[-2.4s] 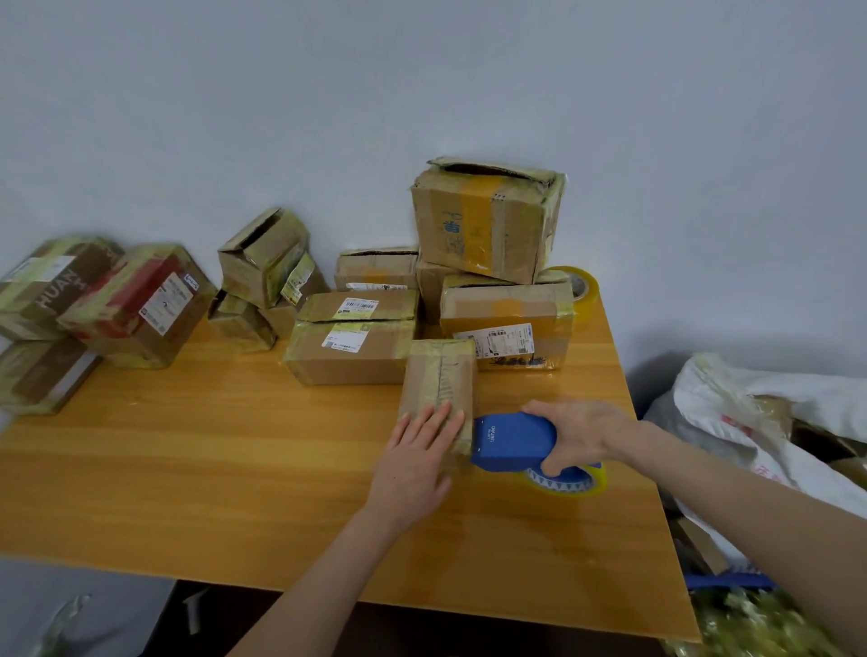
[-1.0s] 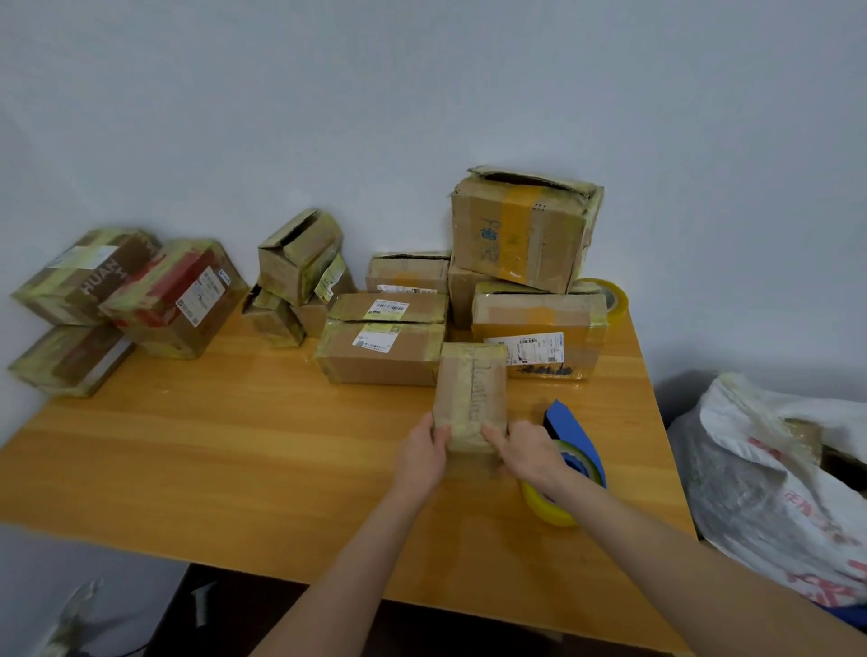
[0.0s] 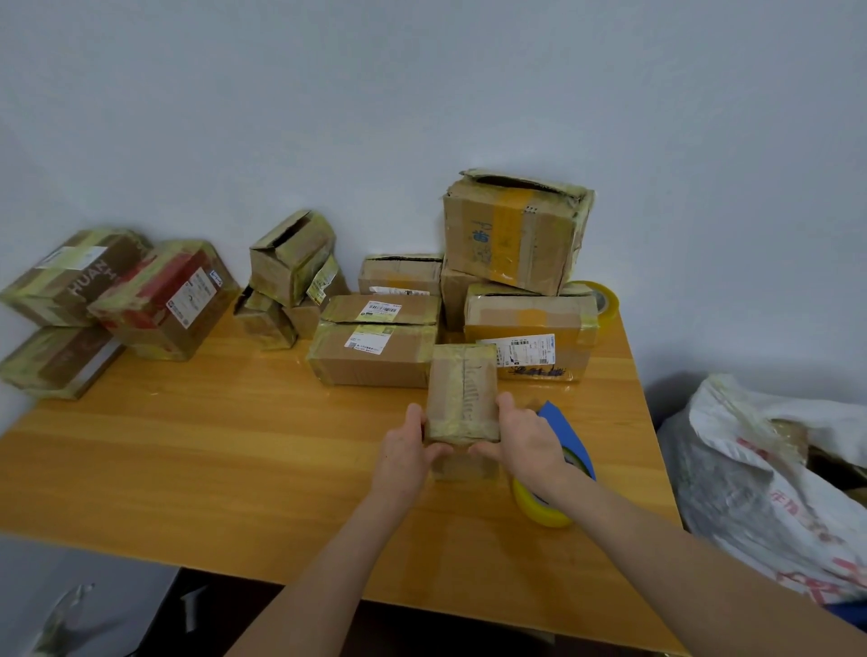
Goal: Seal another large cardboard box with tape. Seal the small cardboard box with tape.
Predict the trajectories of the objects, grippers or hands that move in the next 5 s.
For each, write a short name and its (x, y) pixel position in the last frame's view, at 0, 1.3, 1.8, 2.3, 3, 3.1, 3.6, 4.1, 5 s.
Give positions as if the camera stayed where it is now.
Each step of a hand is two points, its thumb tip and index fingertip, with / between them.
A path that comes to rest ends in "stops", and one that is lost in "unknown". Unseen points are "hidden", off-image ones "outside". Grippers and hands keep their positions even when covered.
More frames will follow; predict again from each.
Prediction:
small taped cardboard box with handwriting: (462, 404) (441, 445) (278, 408) (123, 354) (76, 220) (72, 216) (63, 222) stops
left hand: (449, 444)/(425, 426) (422, 460)/(406, 457) (225, 441)/(222, 434) (14, 368)/(22, 361) outside outside (30, 196)/(28, 171) (215, 261)/(222, 237) (249, 231)/(240, 229)
right hand: (470, 445)/(499, 411) (453, 474)/(472, 456) (271, 450)/(295, 422) (72, 372)/(108, 358) (25, 214)/(55, 210) (20, 208)/(47, 205) (87, 233)/(111, 211) (228, 267)/(256, 246) (280, 268)/(309, 262)

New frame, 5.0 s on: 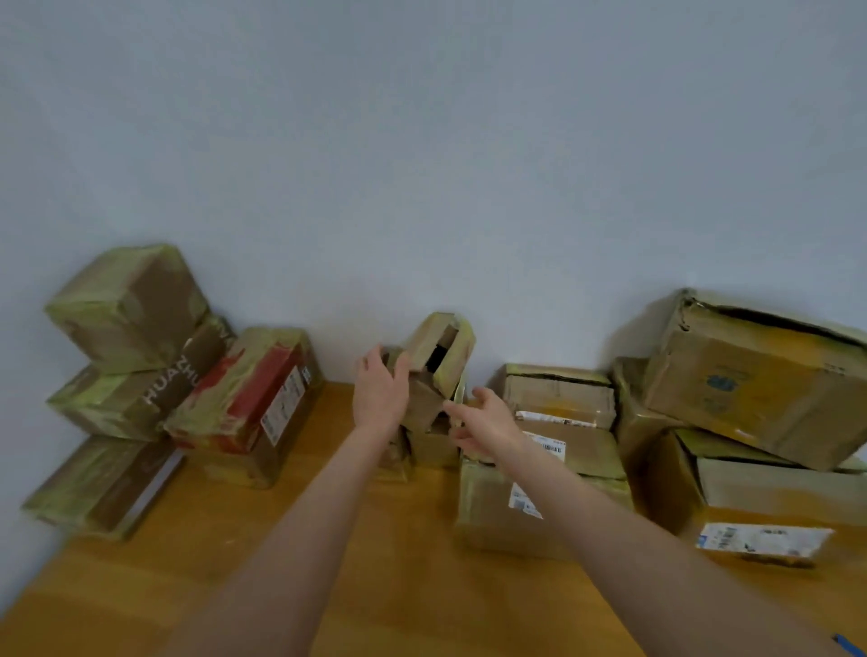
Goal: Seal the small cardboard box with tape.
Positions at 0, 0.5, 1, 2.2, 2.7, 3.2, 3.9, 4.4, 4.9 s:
blue tape dispenser with yellowish tape roll: (849, 646) (849, 646) (849, 646) (849, 646) (849, 646) outside (780, 609) (774, 629) (759, 626)
small plain cardboard box with top flaps: (433, 368) (464, 364) (620, 537) outside outside outside outside outside outside
left hand: (402, 350)/(379, 342) (461, 356)/(473, 346) (593, 461)/(551, 437) outside/(656, 596) outside/(686, 618) outside/(672, 615) outside/(683, 624) (699, 579)/(704, 602) (669, 586)/(678, 605)
right hand: (446, 405)/(467, 390) (481, 355)/(499, 370) (710, 571)/(672, 492) outside/(742, 614) outside/(763, 646) outside outside/(808, 590) outside/(787, 603) outside/(781, 597)

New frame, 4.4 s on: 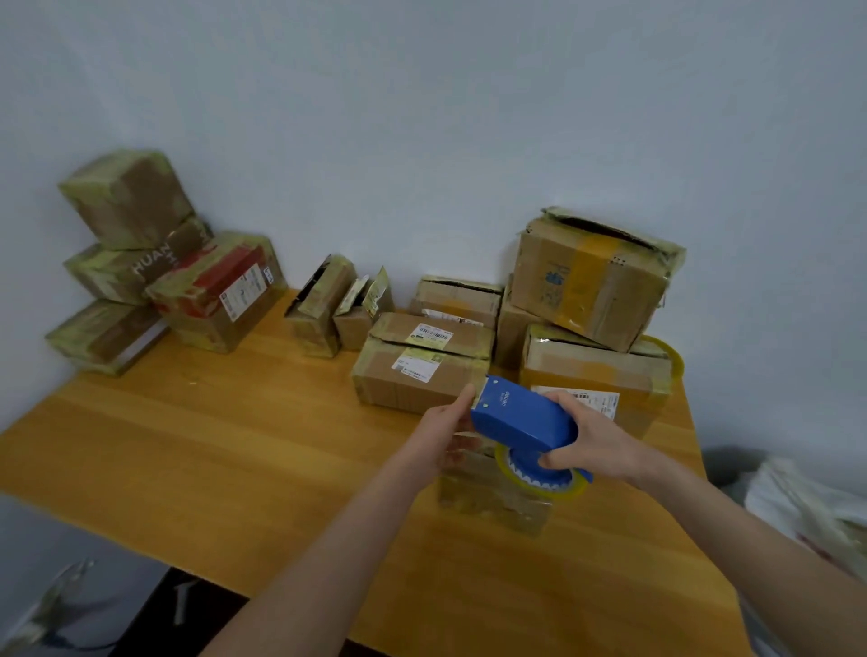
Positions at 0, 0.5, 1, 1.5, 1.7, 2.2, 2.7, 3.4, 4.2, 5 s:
blue tape dispenser with yellowish tape roll: (531, 436) (527, 437) (517, 428) (525, 438) (519, 442) (515, 439) (539, 445) (573, 469) (631, 508) (665, 537)
small plain cardboard box with top flaps: (493, 488) (493, 488) (493, 488) (493, 488) (493, 488) (495, 486) (499, 482) (501, 477) (504, 475) (492, 468)
left hand: (472, 388)/(484, 412) (459, 398)/(468, 415) (450, 408)/(453, 410) (438, 417)/(441, 424) (441, 434)/(441, 440) (475, 471)/(467, 416) (467, 475)/(471, 424) (484, 480)/(493, 430) (493, 501)/(503, 443) (527, 504)/(530, 442)
right hand: (535, 465)/(529, 408) (532, 458)/(527, 406) (520, 444)/(508, 386) (525, 449)/(510, 389) (512, 449)/(501, 392) (504, 448)/(501, 389) (534, 458)/(531, 412) (553, 487)/(557, 431) (630, 527)/(621, 486) (670, 564)/(649, 511)

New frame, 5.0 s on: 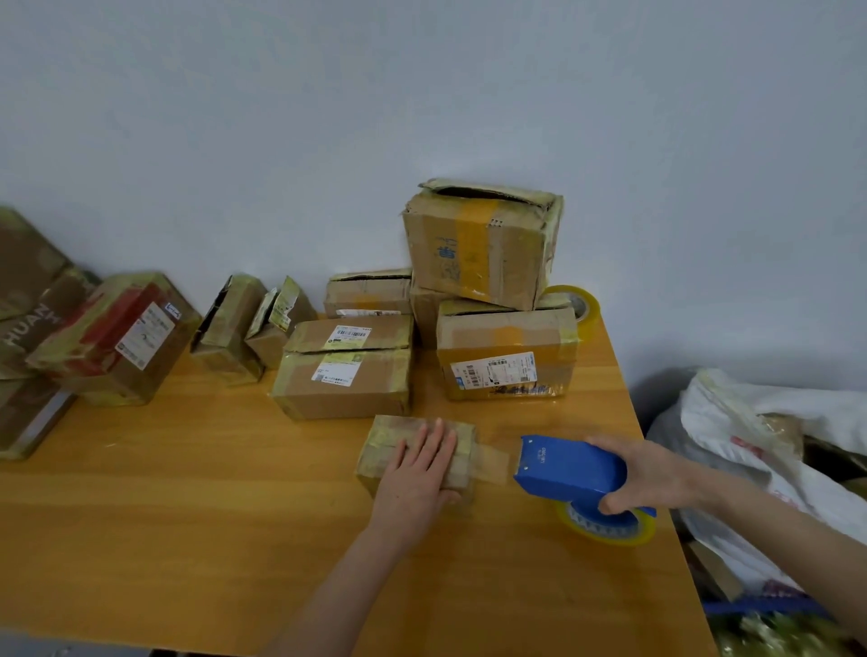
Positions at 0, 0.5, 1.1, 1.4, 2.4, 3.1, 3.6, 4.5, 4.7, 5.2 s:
blue tape dispenser with yellowish tape roll: (585, 484) (538, 473) (558, 442) (543, 436) (526, 417) (501, 439) (500, 455) (543, 478) (534, 479) (529, 484)
small plain cardboard box with top flaps: (417, 459) (419, 460) (418, 466) (427, 452) (435, 447) (435, 447) (435, 447) (435, 447) (435, 447) (430, 441)
left hand: (460, 484)/(449, 423) (459, 488)/(456, 427) (478, 457)/(434, 416) (468, 486)/(457, 424) (429, 408)/(440, 431) (437, 423)/(453, 452) (423, 438)/(430, 444) (390, 467)/(390, 485) (394, 466)/(392, 478) (445, 482)/(448, 437)
right hand: (595, 507)/(572, 461) (538, 496)/(527, 460) (540, 438)/(546, 416) (533, 437)/(538, 406) (542, 438)/(515, 378) (522, 460)/(490, 397) (508, 472)/(482, 411) (555, 498)/(527, 440) (546, 502)/(519, 439) (540, 507)/(516, 447)

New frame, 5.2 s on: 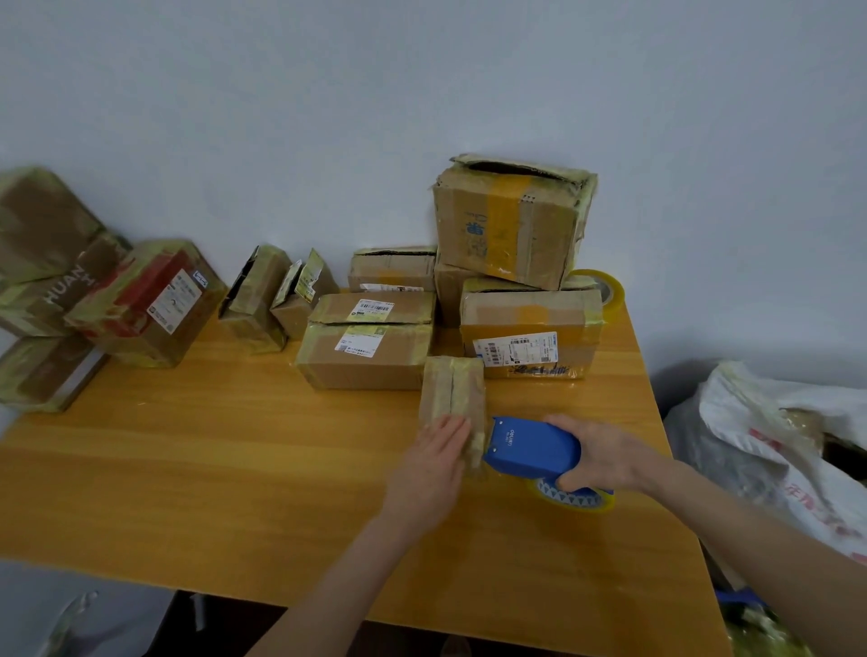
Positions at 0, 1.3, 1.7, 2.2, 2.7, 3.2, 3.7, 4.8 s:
blue tape dispenser with yellowish tape roll: (549, 458) (574, 446) (541, 444) (565, 436) stops
small plain cardboard box with top flaps: (452, 412) (455, 412) (454, 411) (454, 407) (452, 409) (455, 408) (455, 407) (460, 428)
left hand: (466, 452)/(470, 409) (460, 474)/(477, 417) (473, 475)/(474, 417) (437, 431)/(420, 404) (427, 441)/(418, 428) (440, 447)/(417, 426) (433, 451)/(424, 391) (433, 428)/(409, 389)
right hand: (557, 481)/(535, 423) (560, 455)/(555, 428) (539, 414)/(547, 429) (462, 435)/(483, 430) (466, 452)/(480, 399) (455, 451)/(476, 413) (470, 457)/(475, 416) (476, 443)/(501, 400)

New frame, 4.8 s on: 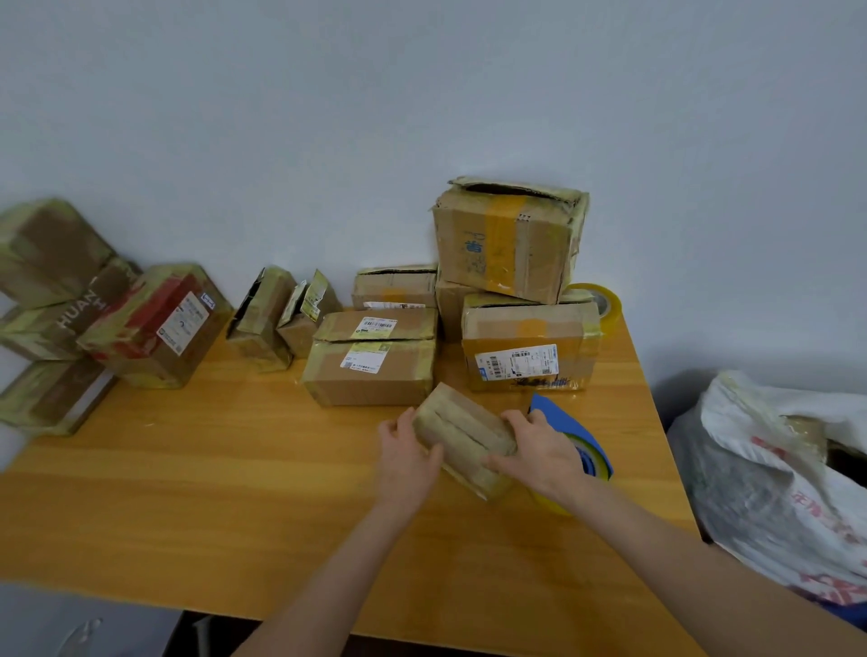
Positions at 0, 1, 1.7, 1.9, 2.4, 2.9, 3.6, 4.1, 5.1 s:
blue tape dispenser with yellowish tape roll: (574, 450) (558, 457) (540, 411) (529, 421) (507, 427) (580, 456) (554, 468) stops
left hand: (438, 441)/(414, 403) (457, 466)/(462, 411) (462, 379)/(477, 407) (460, 401)/(465, 410) (437, 397)/(444, 406) (396, 434)/(395, 444) (416, 450)/(415, 461) (466, 446)/(467, 409) (471, 488)/(483, 428)
right hand: (480, 455)/(503, 412) (565, 469)/(577, 462) (560, 439)/(544, 393) (548, 447)/(532, 399) (505, 458)/(504, 396) (590, 482)/(568, 427) (563, 496)/(546, 438) (557, 495)/(543, 431) (550, 487)/(514, 431)

